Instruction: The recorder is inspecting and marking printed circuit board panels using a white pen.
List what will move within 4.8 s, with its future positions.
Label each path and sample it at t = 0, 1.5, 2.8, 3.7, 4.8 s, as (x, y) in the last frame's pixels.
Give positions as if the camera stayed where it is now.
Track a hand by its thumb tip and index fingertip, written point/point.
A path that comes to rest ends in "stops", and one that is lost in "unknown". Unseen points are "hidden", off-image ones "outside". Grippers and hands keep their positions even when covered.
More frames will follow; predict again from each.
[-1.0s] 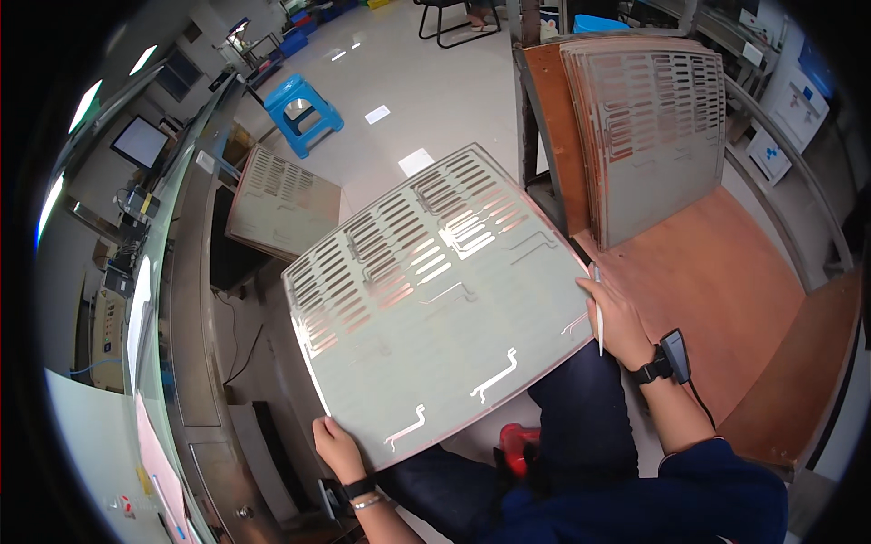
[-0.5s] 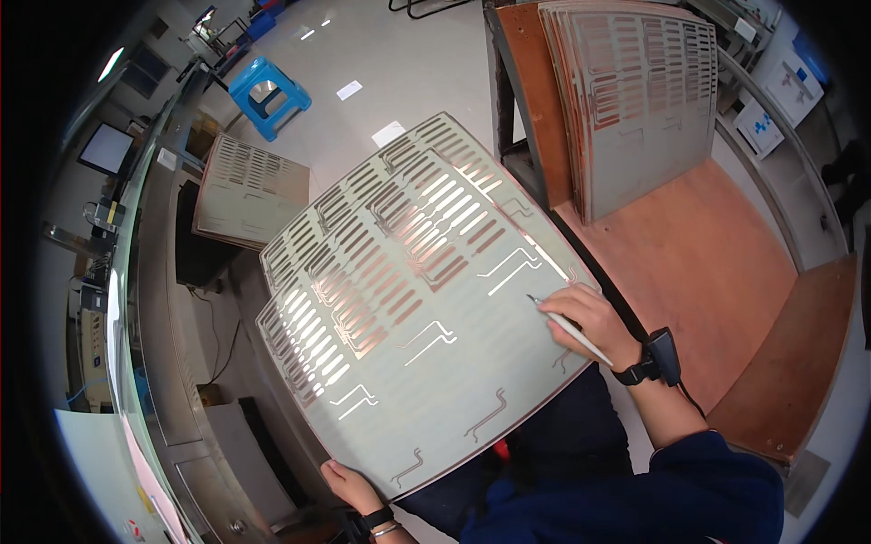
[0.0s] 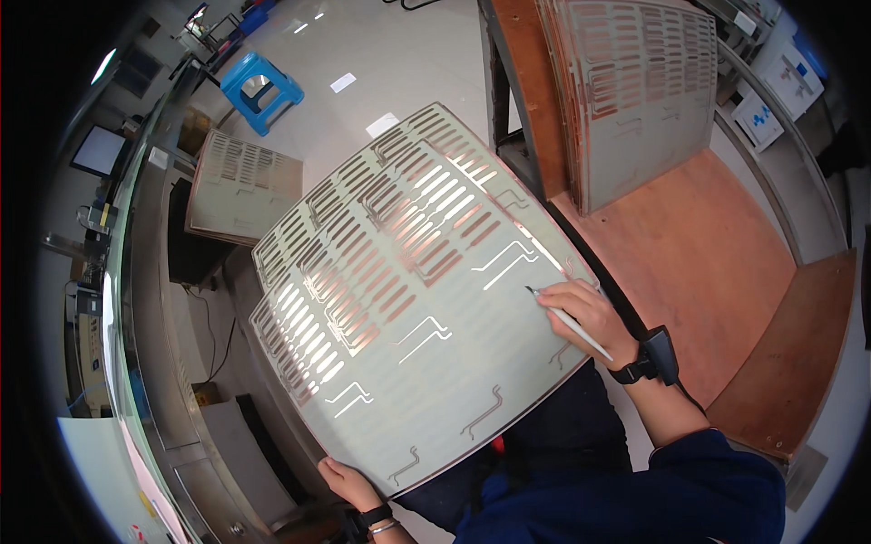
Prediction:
pale green circuit board panel with copper traces: (414, 311) (391, 362) (390, 360) (413, 339) (418, 358)
white pen: (572, 324) (450, 425) (487, 395) (591, 195) (395, 426)
left hand: (328, 459)/(333, 460) (358, 465)/(377, 459) (361, 463)/(376, 456) (374, 469)/(384, 462) (390, 475)/(399, 471)
right hand: (556, 315)/(548, 300) (436, 425)/(419, 422) (457, 392)/(445, 380) (561, 188)/(558, 188) (388, 420)/(364, 427)

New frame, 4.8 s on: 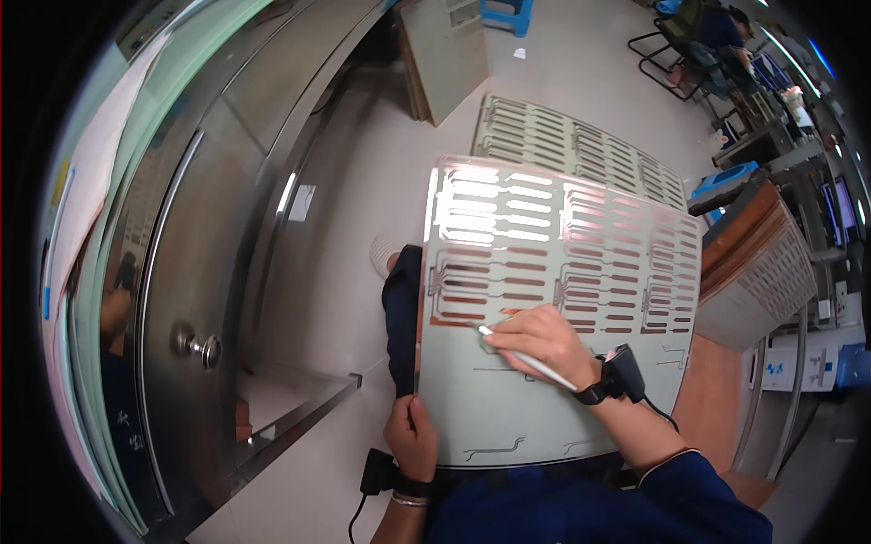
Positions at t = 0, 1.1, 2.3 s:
pale green circuit board panel with copper traces: (562, 316) (577, 313) (614, 319)
white pen: (527, 359) (720, 356) hidden
left hand: (415, 400)/(419, 401) (357, 336)/(369, 338) (439, 341)/(434, 322)
right hand: (509, 347)/(494, 337) (719, 326)/(708, 321) (713, 315)/(711, 294)

